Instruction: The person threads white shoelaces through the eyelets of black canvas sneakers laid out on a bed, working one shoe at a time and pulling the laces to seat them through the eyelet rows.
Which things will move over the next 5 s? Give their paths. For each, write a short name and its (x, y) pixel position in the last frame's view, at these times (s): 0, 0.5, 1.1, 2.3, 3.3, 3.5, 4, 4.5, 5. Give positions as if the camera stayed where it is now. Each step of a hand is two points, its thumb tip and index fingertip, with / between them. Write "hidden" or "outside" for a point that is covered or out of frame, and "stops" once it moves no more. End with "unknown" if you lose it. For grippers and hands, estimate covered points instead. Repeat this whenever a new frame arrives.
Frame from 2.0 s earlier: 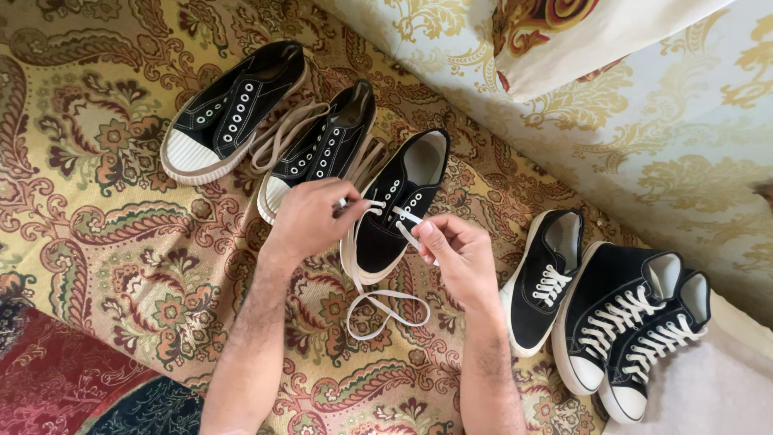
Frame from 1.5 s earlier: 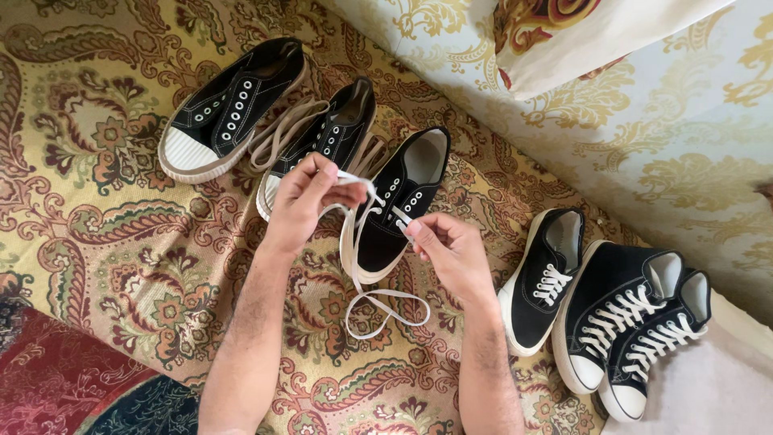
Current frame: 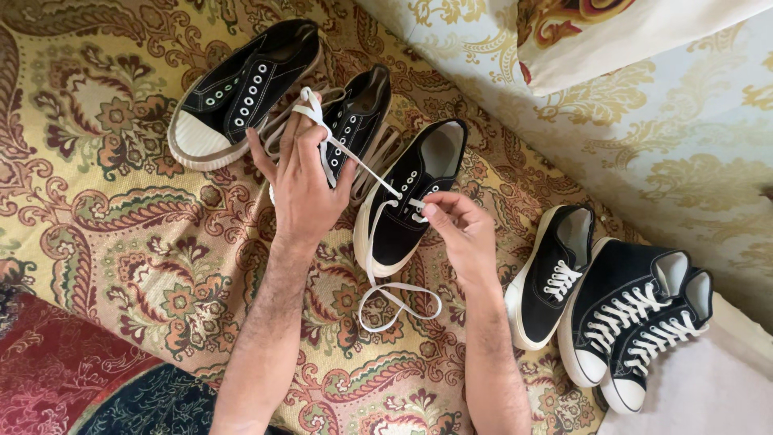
white flat shoelace: (394, 198) (393, 197) (393, 197) (391, 195) (385, 192) (387, 193) (395, 206) (404, 245) (422, 303)
left hand: (351, 157)/(322, 131) (350, 152)/(323, 129) (342, 147)/(313, 127) (300, 137)/(242, 103) (287, 137)/(301, 131) (275, 135)/(256, 127) (270, 179)/(231, 176) (377, 318)/(400, 292) (418, 403)/(412, 374)
right hand: (427, 208)/(427, 199) (416, 219)/(422, 199) (423, 212)/(420, 206) (417, 205)/(418, 195) (386, 221)/(385, 201) (382, 235)/(370, 224) (382, 272)/(367, 256) (374, 347)/(362, 338) (440, 383)/(435, 355)

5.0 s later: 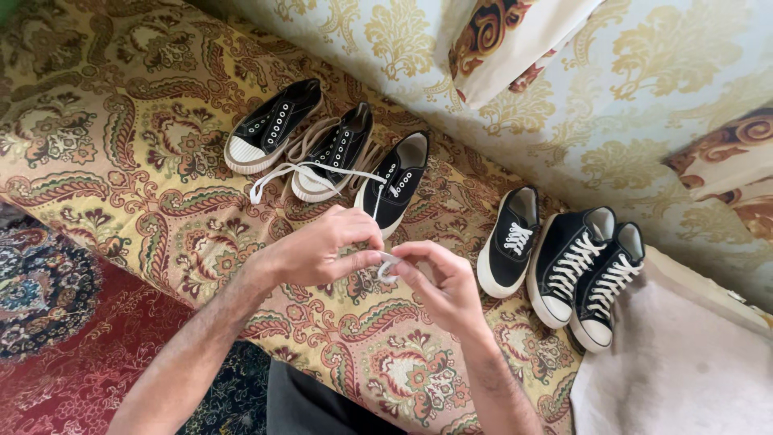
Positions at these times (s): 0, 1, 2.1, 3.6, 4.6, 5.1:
white flat shoelace: (378, 205) (357, 218) (367, 179) (381, 177) (390, 183) (392, 188)
left hand: (380, 265)/(377, 257) (299, 202)/(287, 196) (383, 154)/(384, 164) (396, 178)/(391, 178) (397, 184)/(394, 179) (392, 190)/(393, 183)
right hand: (400, 268)/(396, 252) (419, 238)/(411, 240) (381, 167)/(378, 166) (407, 192)/(407, 181) stops

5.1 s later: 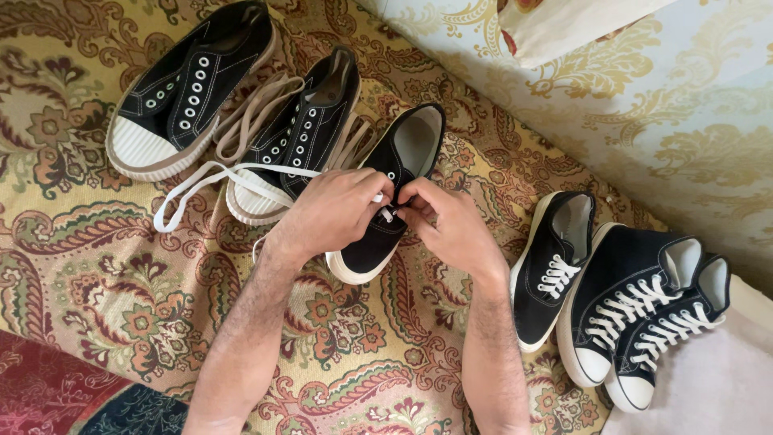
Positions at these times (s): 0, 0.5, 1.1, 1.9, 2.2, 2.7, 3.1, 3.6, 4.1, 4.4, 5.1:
white flat shoelace: (378, 201) (372, 197) (371, 196) (388, 210) (392, 210) (386, 209) (380, 204) (381, 209) (381, 204) (380, 204) (384, 210)
left hand: (378, 203)/(380, 193) (387, 204)/(384, 196) (386, 202)/(385, 189) (374, 199)/(384, 186) (385, 208)/(396, 191) (371, 200)/(377, 187) (346, 187)/(356, 175) (365, 231)/(348, 213) (348, 196)/(333, 212) (352, 211)/(347, 207) (371, 229)/(374, 205)
right hand: (403, 215)/(405, 201) (393, 217)/(409, 190) (405, 222)/(409, 217) (476, 188)/(471, 186) (511, 164)/(500, 166) (414, 216)/(422, 207) (413, 224)/(421, 229) (469, 181)/(461, 191) (510, 161)/(499, 187) (417, 220)/(418, 209) (510, 173)/(489, 182)

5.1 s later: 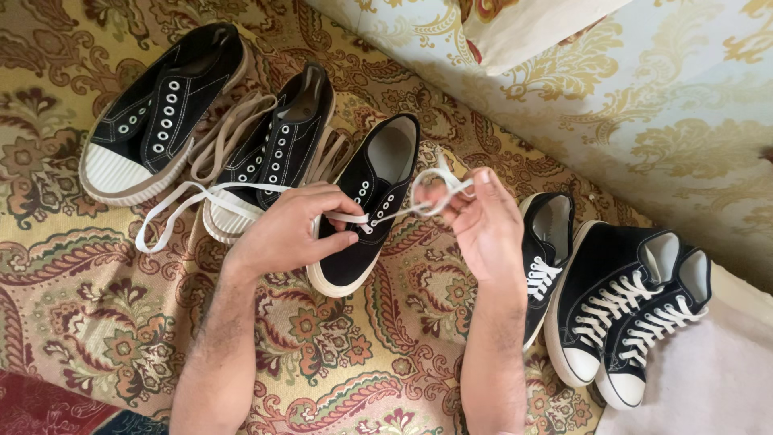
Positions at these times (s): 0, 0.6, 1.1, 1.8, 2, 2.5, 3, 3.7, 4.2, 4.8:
white flat shoelace: (366, 221) (365, 222) (366, 221) (369, 223) (372, 222) (375, 223) (379, 226) (423, 261) (422, 306) (488, 387)
left hand: (354, 240)/(356, 216) (355, 232)/(356, 213) (356, 231)/(355, 214) (353, 235)/(367, 186) (361, 229)/(368, 196) (368, 213)/(379, 187) (389, 212)/(388, 181) (428, 244)/(422, 221) (516, 399)/(525, 363) outside
right hand: (488, 179)/(467, 188) (390, 229)/(398, 227) (436, 204)/(434, 208) (442, 237)/(462, 242) (444, 234)/(464, 236) (448, 232)/(461, 229) (449, 241)/(462, 238) (512, 319)/(504, 322) (537, 380)/(523, 373) outside

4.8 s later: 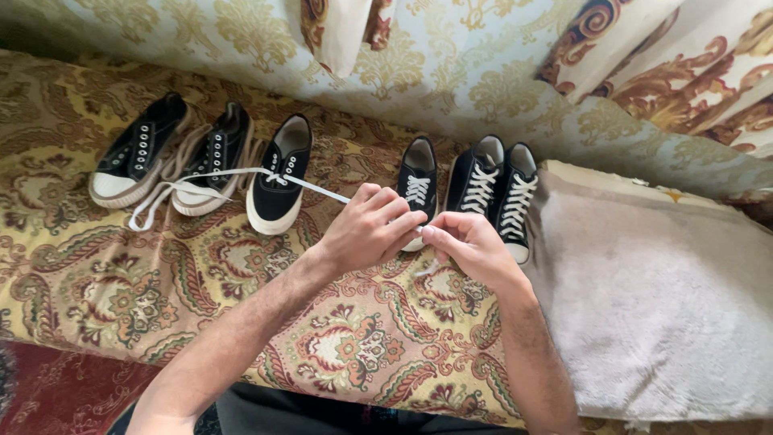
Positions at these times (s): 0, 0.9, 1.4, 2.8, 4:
white flat shoelace: (312, 187) (322, 200) (299, 192) (283, 175) (278, 180)
left hand: (419, 234)/(420, 217) (390, 234)/(389, 226) (364, 252)/(365, 245) (286, 157)/(268, 144) (268, 158)/(268, 153)
right hand: (426, 232)/(426, 242) (480, 243)/(472, 250) (416, 231)/(412, 241) (294, 175)/(295, 171) (284, 170)/(288, 169)

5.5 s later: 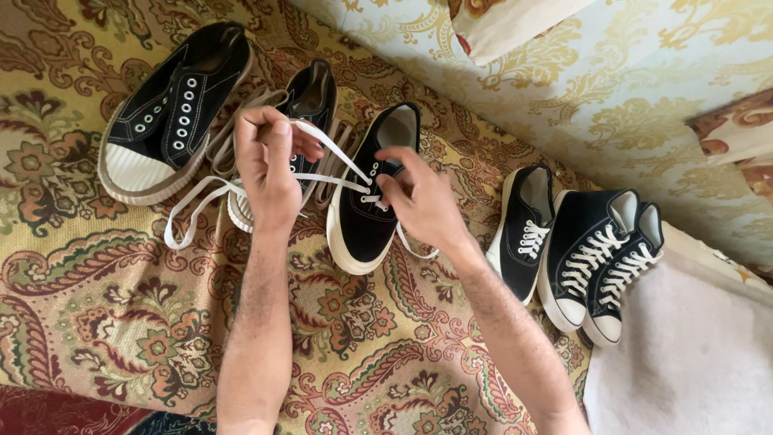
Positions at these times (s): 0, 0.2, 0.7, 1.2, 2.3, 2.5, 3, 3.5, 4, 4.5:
white flat shoelace: (364, 182) (358, 178) (367, 178) (370, 169) (359, 166) (360, 165) (363, 173) (363, 183) (347, 178) (343, 164)
left hand: (279, 122)/(284, 122) (281, 127)/(285, 125) (343, 139)/(329, 127) (379, 176)/(364, 177) (265, 122)/(273, 115) (322, 131)/(324, 145) (365, 192)/(351, 173) (361, 202)/(352, 187) (346, 169)/(348, 163) (325, 158)/(303, 141)
right hand: (381, 181)/(381, 154) (369, 181)/(360, 175) (373, 153)/(371, 149) (382, 82)/(371, 84) (354, 154)/(349, 144) (353, 142)/(348, 133) (355, 139)/(354, 128) (383, 154)/(386, 144) (363, 192)/(357, 177) (352, 179)/(348, 181)

